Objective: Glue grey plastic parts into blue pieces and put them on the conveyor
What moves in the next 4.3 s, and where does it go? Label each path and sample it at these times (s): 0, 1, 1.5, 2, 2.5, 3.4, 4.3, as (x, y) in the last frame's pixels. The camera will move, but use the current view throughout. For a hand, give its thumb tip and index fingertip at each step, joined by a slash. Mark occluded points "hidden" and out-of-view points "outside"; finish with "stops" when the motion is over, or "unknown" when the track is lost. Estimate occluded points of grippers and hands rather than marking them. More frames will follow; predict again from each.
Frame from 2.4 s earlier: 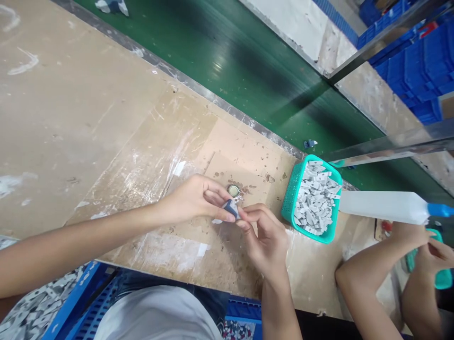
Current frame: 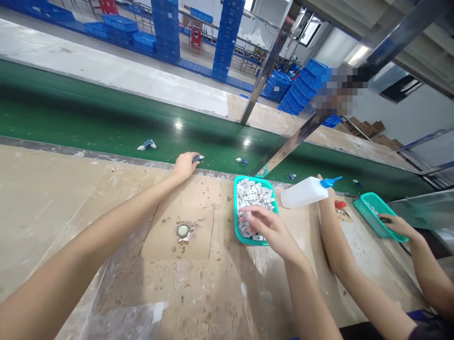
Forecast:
blue plastic piece with white tip: (196, 159) (145, 211) (154, 209) (154, 216) (151, 231) (145, 249) (112, 252)
small grey plastic part: (248, 216) (164, 231) (156, 234) (159, 232) (159, 230) (136, 245) (109, 246)
left hand: (199, 162)/(202, 157) (148, 218)/(150, 211) (150, 217)/(154, 214) (155, 224)/(160, 218) (162, 237)/(167, 229) (165, 259)/(174, 243) (151, 241)/(159, 244)
right hand: (249, 216)/(242, 210) (189, 232)/(187, 224) (186, 235)/(178, 229) (189, 234)/(180, 229) (189, 233)/(181, 227) (183, 248)/(173, 241) (152, 239)/(147, 235)

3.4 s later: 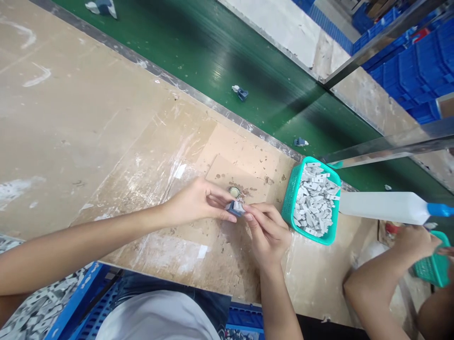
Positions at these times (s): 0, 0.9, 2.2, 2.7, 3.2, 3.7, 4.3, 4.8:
small grey plastic part: (239, 206) (249, 209) hidden hidden hidden hidden hidden hidden
blue plastic piece with white tip: (240, 93) (240, 93) (210, 69) hidden hidden hidden (320, 249) (320, 249)
blue plastic piece with white tip: (301, 143) (301, 143) (301, 143) (301, 143) (245, 99) (262, 145) (238, 177) (212, 159)
small grey plastic part: hidden hidden hidden hidden hidden hidden (264, 221) (243, 191)
left hand: (238, 222)/(242, 208) (232, 200)/(236, 205) (217, 75)/(217, 79) (334, 277)/(326, 271) (243, 101)/(239, 93) (253, 147)/(246, 131) (234, 183)/(236, 173) (224, 172)/(225, 162)
right hand: (246, 215)/(244, 206) (239, 200)/(231, 193) (437, 223)/(416, 210) outside (352, 236)/(342, 221) (320, 190)/(309, 183) (264, 224)/(256, 210) (246, 203)/(246, 186)

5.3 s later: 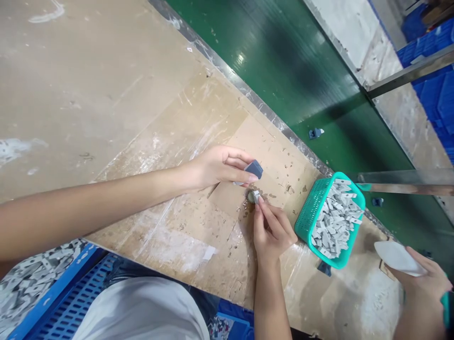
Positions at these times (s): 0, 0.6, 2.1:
small grey plastic part: (256, 195) (275, 204) (285, 189)
left hand: (259, 182)/(258, 170) (258, 212)/(259, 197) (283, 186)/(277, 184)
right hand: (259, 209)/(261, 199) (279, 217)/(286, 207) (299, 208)/(290, 185)

